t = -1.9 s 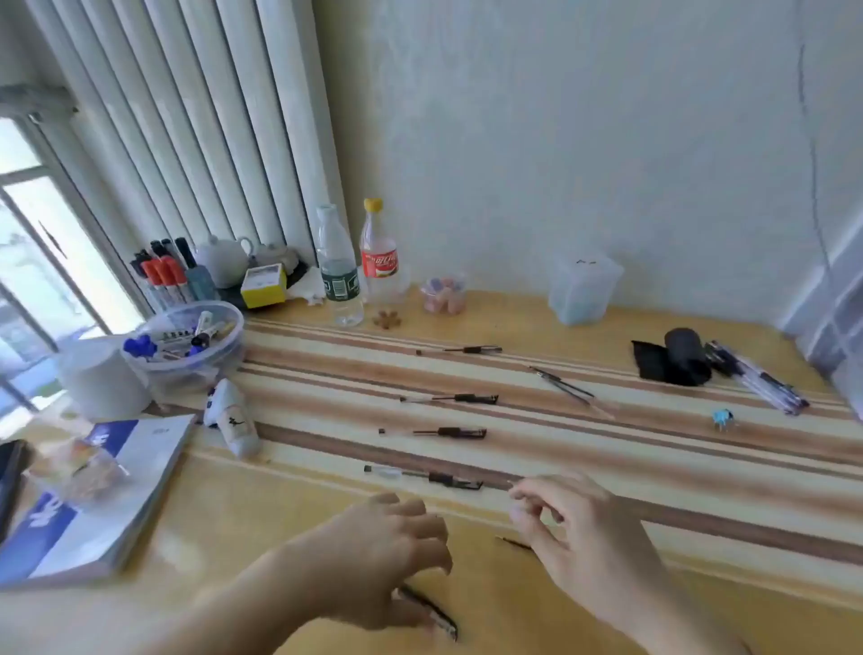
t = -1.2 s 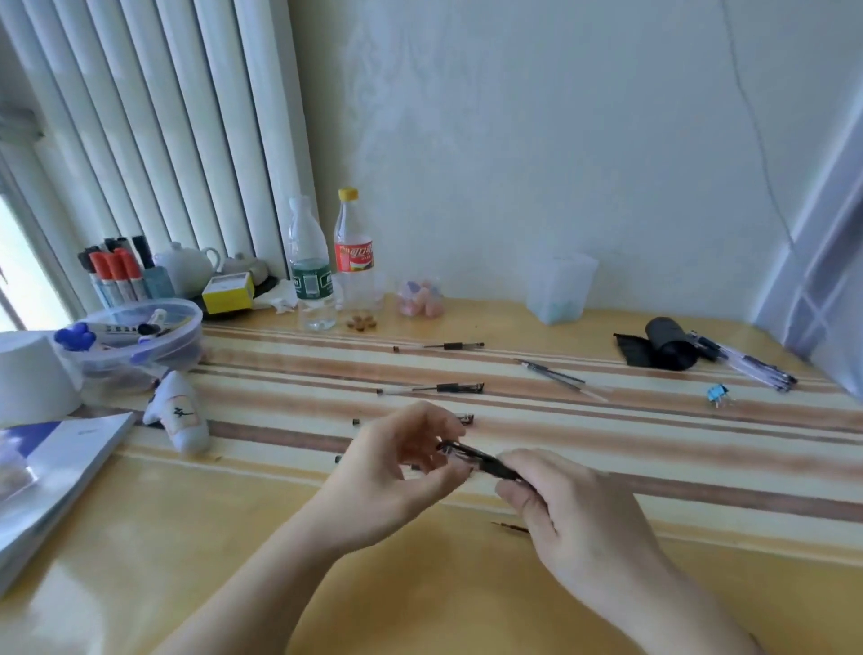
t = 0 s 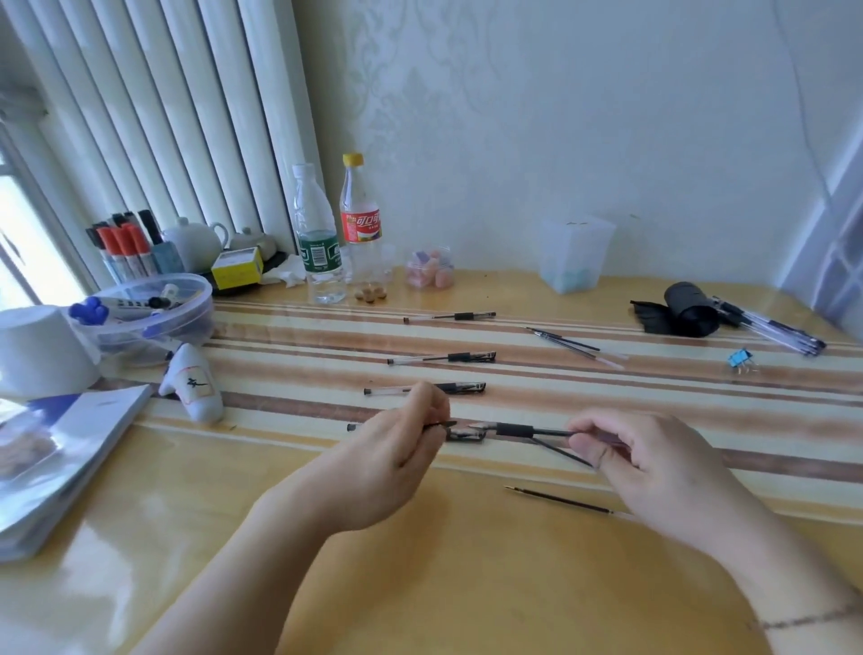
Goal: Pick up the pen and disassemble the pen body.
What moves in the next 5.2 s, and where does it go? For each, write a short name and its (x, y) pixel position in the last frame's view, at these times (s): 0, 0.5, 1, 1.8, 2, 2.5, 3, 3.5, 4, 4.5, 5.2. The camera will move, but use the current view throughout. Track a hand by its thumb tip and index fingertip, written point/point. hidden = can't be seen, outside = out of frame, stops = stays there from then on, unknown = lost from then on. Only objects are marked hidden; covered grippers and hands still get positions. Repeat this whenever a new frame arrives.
clear gel pen with black grip: (553, 432) (546, 432) (530, 446) (530, 457) (532, 460) (628, 404) (581, 474) (600, 493) (585, 482) (545, 503) (559, 430)
clear pen cap with black clip: (437, 424) (405, 515) stops
silver cone pen tip: (480, 427) (475, 422) (458, 445) (460, 448) (450, 444) (440, 460) (429, 475) (418, 491) (435, 572) (391, 545) (391, 545)
full black ink cartridge: hidden hidden hidden hidden hidden (492, 436) (491, 484) (547, 551) (530, 547) stops
thin black ink cartridge: (577, 504) (577, 504) (577, 504) (577, 504) (577, 504) (577, 504) (577, 504) (577, 504) (550, 505) (478, 502) (440, 435)
left hand: (444, 426)/(443, 432) (427, 472)/(426, 449) (475, 445)/(471, 453) (454, 433)/(446, 463) (442, 436)/(440, 458) (427, 423)/(430, 446) (453, 458)/(457, 472) (438, 495)/(456, 479) (467, 585)/(480, 567) (466, 497)/(448, 456) (402, 425)/(405, 436)
right hand: (568, 441)/(563, 450) (564, 439)/(561, 447) (554, 438)/(543, 460) (520, 482)/(538, 432) (534, 463)/(521, 473) (565, 426)/(565, 409) (532, 484)/(541, 490) (563, 532)/(576, 514) (560, 499)/(598, 520) (510, 507)/(514, 514) (564, 422)/(571, 458)

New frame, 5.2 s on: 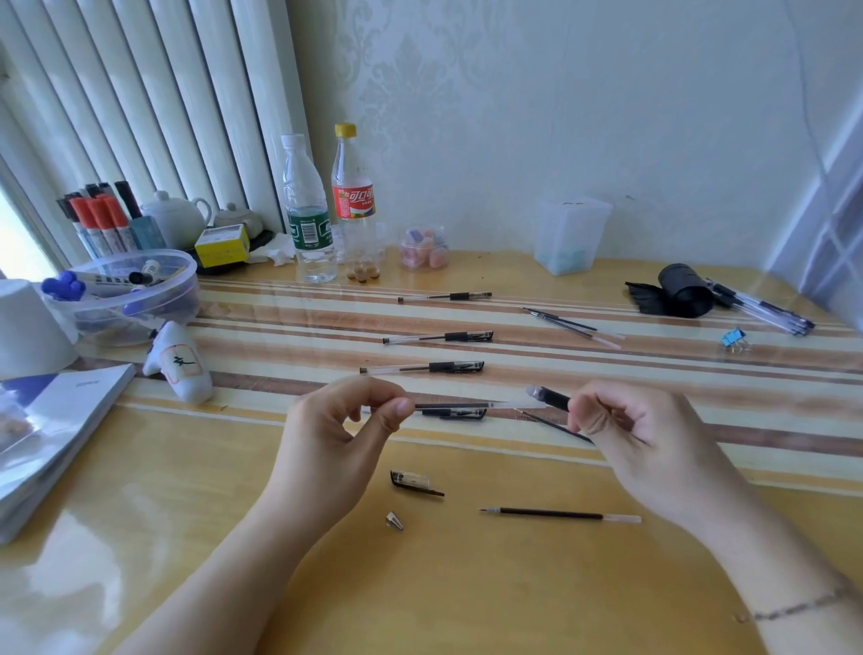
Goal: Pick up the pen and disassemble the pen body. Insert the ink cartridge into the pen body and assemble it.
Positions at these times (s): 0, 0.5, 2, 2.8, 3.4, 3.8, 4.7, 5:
clear gel pen with black grip: (566, 404) (572, 403) (539, 435) (538, 419) (527, 439) (508, 453) stops
silver cone pen tip: (394, 520) (394, 520) (394, 520) (409, 514) (417, 510) (402, 406) (436, 439) (446, 431)
thin black ink cartridge: (452, 405) (457, 392) (462, 429) (479, 394) (452, 418) (433, 436) hidden hidden
left hand: (406, 400)/(409, 412) (396, 391)/(396, 400) (452, 437)/(449, 414) (452, 517)/(428, 508) (439, 529)/(433, 510) (417, 418)/(411, 407) (459, 448)/(446, 434) (458, 451)/(453, 421)
right hand: (573, 395)/(577, 433) (577, 391)/(590, 436) (537, 438)/(540, 447) (539, 426)/(534, 439) (529, 449)/(530, 456) (507, 465)/(513, 473) (495, 464)/(506, 463) (505, 452)/(506, 471)

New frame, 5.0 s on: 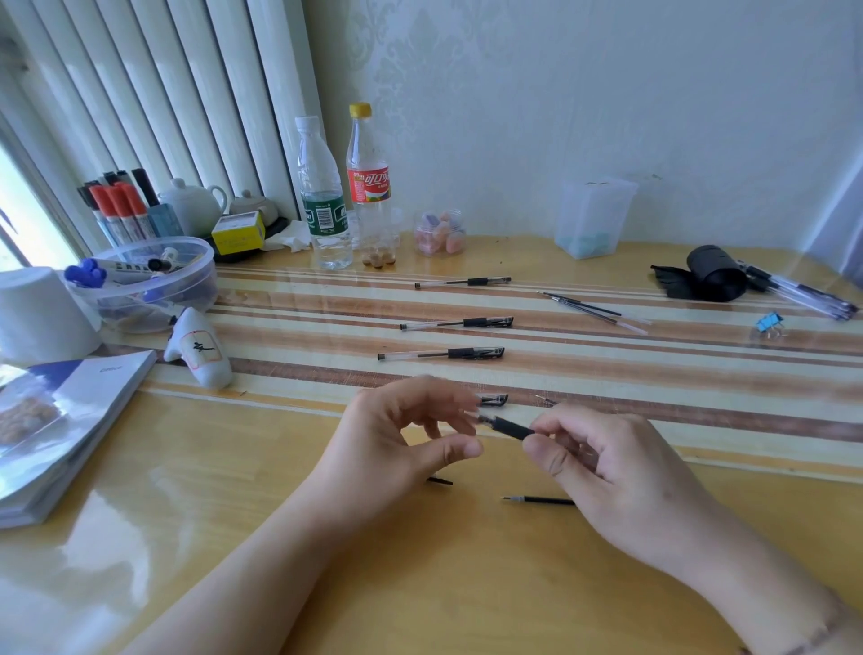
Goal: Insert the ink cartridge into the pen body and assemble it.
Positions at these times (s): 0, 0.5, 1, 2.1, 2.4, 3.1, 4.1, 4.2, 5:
clear gel pen with black grip: (531, 436) (535, 447) (533, 444) (567, 417) (548, 433) (527, 442) (320, 455) (305, 440) (305, 440)
clear pen cap with black clip: (437, 479) (437, 479) (437, 479) (425, 470) (434, 419) (454, 438) hidden hidden (248, 438)
silver cone pen tip: (473, 416) (478, 436) (468, 431) (503, 404) (485, 427) hidden hidden hidden hidden
clear gel pen with black grip: (483, 400) (483, 400) (483, 400) (483, 400) (483, 400) (483, 400) (483, 400) (483, 400) (542, 378)
clear pen cap with black clip: (492, 400) (492, 400) (492, 400) (492, 400) (492, 400) (492, 400) (492, 400) (492, 400) (484, 357)
left hand: (482, 438)/(476, 408) (481, 428)/(471, 436) (481, 435)/(473, 420) (434, 479)/(438, 469) (441, 423)/(441, 415) (478, 449)/(471, 440) (331, 445)/(335, 421) (402, 402)/(411, 377) (515, 376)/(510, 356)
right hand: (532, 440)/(531, 459) (520, 461)/(534, 474) (516, 454)/(557, 482) (562, 428)/(554, 429) (542, 449)/(538, 442) (523, 454)/(519, 460) (589, 381)/(585, 386) (588, 382)/(584, 389) (554, 392)/(535, 379)

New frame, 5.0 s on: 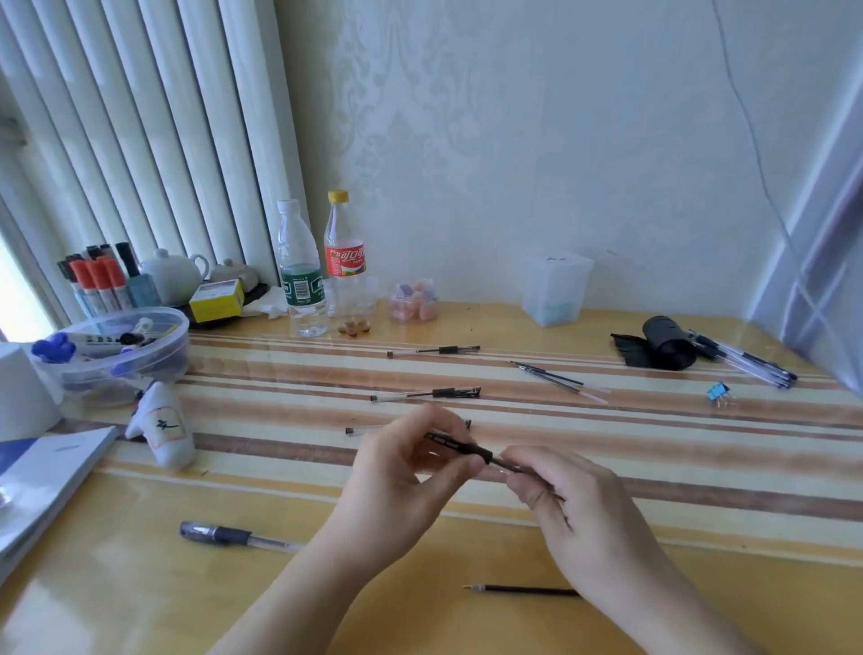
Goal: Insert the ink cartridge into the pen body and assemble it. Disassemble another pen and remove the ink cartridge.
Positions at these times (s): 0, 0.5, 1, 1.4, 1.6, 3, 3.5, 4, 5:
clear gel pen with black grip: (496, 462) (510, 479) (519, 471) (511, 474) (510, 476) (600, 460) (558, 491) (586, 478) (583, 457)
clear pen cap with black clip: (444, 439) hidden hidden hidden hidden (376, 423) (354, 410) (384, 432) (378, 436)
silver cone pen tip: hidden hidden (459, 457) (457, 459) (456, 460) hidden (371, 409) (412, 437) (425, 423)
thin black ink cartridge: hidden hidden hidden hidden hidden (480, 445) (489, 477) (507, 508) (493, 511)
thin black ink cartridge: (520, 483) (520, 483) (520, 483) (520, 483) (520, 483) (520, 483) (520, 483) (520, 483) (484, 436)
left hand: (472, 459)/(466, 441) (480, 474)/(486, 471) (466, 457)/(465, 449) (455, 451)/(454, 467) (452, 444)/(450, 464) (402, 424)/(409, 436) (386, 405)/(388, 417) (421, 442)/(421, 438) (433, 426)/(438, 418)
right hand: (509, 475)/(492, 461) (513, 488)/(512, 493) (528, 469)/(518, 484) (517, 475)/(512, 479) (519, 474)/(505, 472) (547, 451)/(542, 440) (532, 488)/(535, 495) (559, 495)/(590, 519) (550, 451)/(544, 455)

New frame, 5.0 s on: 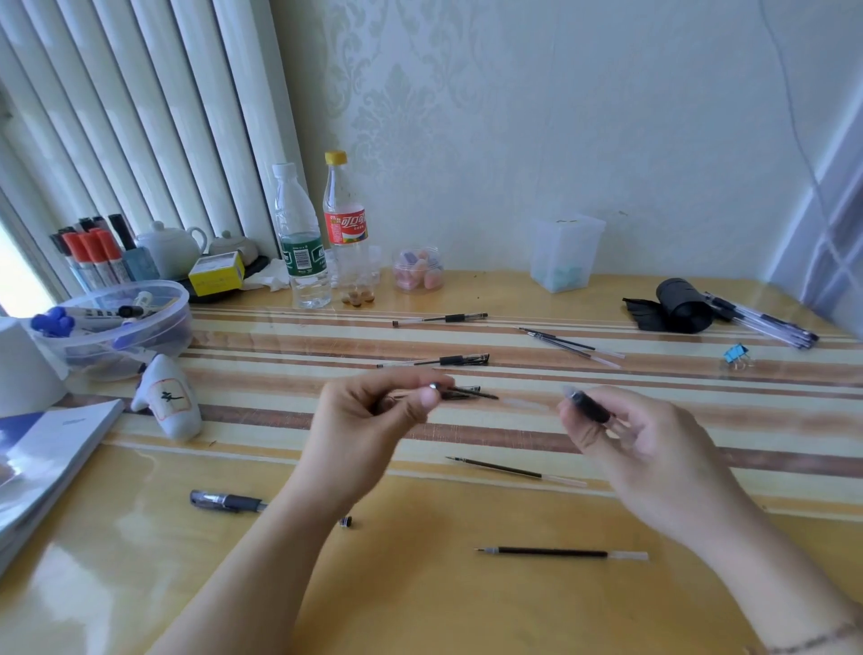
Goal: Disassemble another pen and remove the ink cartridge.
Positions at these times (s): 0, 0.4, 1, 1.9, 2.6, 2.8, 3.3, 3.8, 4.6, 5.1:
clear gel pen with black grip: (603, 416) (570, 417) (570, 416) (549, 430) (540, 447) (533, 453) (539, 456) (533, 458) (531, 465) (530, 467)
clear pen cap with black clip: (386, 401) (380, 401) (372, 397) (403, 419) (409, 424) (413, 431) (424, 441) (424, 441) (434, 449) (437, 457)
silver cone pen tip: (434, 386) (424, 381) (416, 375) (459, 409) (462, 415) (468, 423) (480, 441) (481, 438) (484, 452) (481, 458)
thin black ink cartridge: (496, 398) (484, 389) (477, 384) (486, 393) (485, 420) (483, 430) hidden hidden hidden hidden
left hand: (443, 389)/(447, 381) (426, 387)/(436, 375) (418, 382)/(428, 372) (472, 416)/(474, 408) (473, 422)/(478, 414) (477, 430)/(479, 423) (483, 444)/(484, 440) (493, 452)/(489, 415) (493, 450)/(495, 441) (486, 454)/(487, 451)
right hand: (567, 411)/(559, 417) (561, 417)/(569, 445) (563, 417)/(576, 448) (547, 431)/(546, 457) (529, 457)/(523, 453) (525, 464)/(520, 457) (522, 456)/(521, 453) (529, 458)/(518, 470) (522, 463)/(515, 470) (518, 470)/(521, 482)

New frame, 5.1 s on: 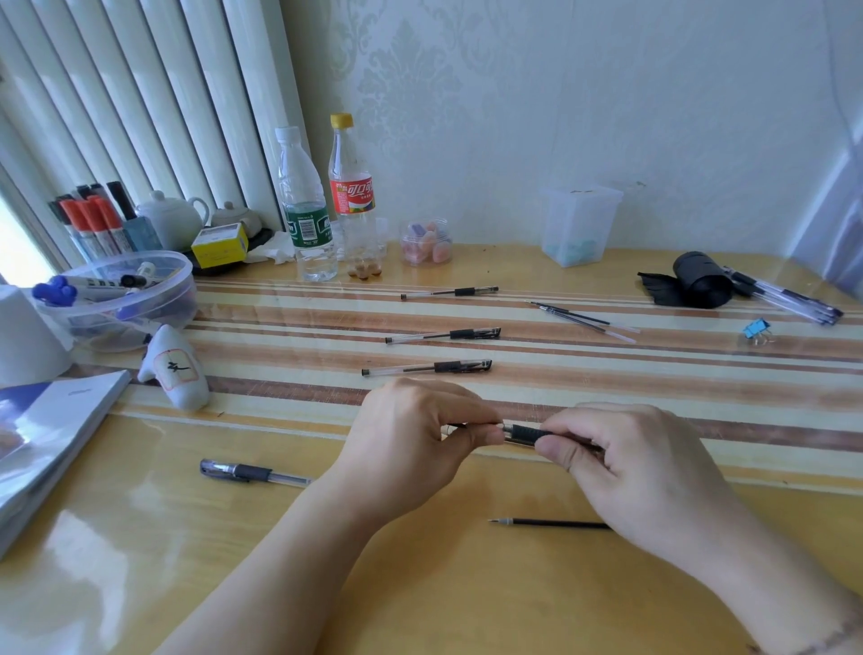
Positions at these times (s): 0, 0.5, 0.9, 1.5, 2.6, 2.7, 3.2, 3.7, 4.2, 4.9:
clear gel pen with black grip: (553, 438) (559, 416) (567, 411) (553, 426) (341, 423) stops
clear pen cap with black clip: (454, 427) (449, 405) (477, 384) (488, 414) hidden hidden (291, 409) stops
silver cone pen tip: (496, 429) (511, 398) (505, 394) hidden hidden hidden hidden hidden hidden hidden
thin black ink cartridge: (522, 444) (522, 444) (522, 444) (522, 444) (604, 438) (603, 446) (610, 431) stops
clear gel pen with black grip: (426, 367) (426, 367) (426, 367) (426, 367) (426, 367) (426, 367) (467, 348) (619, 265) (593, 347) (601, 332)
left hand: (503, 426)/(503, 423) (513, 406)/(504, 365) (464, 388)/(482, 372) (487, 414)/(519, 399) (278, 407)/(324, 396) (300, 379)/(330, 367) (457, 368)/(452, 352) (541, 315)/(535, 314) (527, 384)/(534, 385) (533, 364)/(470, 387)
right hand: (536, 442)/(537, 454) (557, 416)/(559, 451) (561, 417)/(538, 396) (542, 430)/(526, 410) (613, 442)/(629, 455) (612, 450)/(630, 461) (603, 409)/(607, 413) (559, 368)/(572, 300) (562, 381)/(558, 392) (577, 370)/(566, 370)

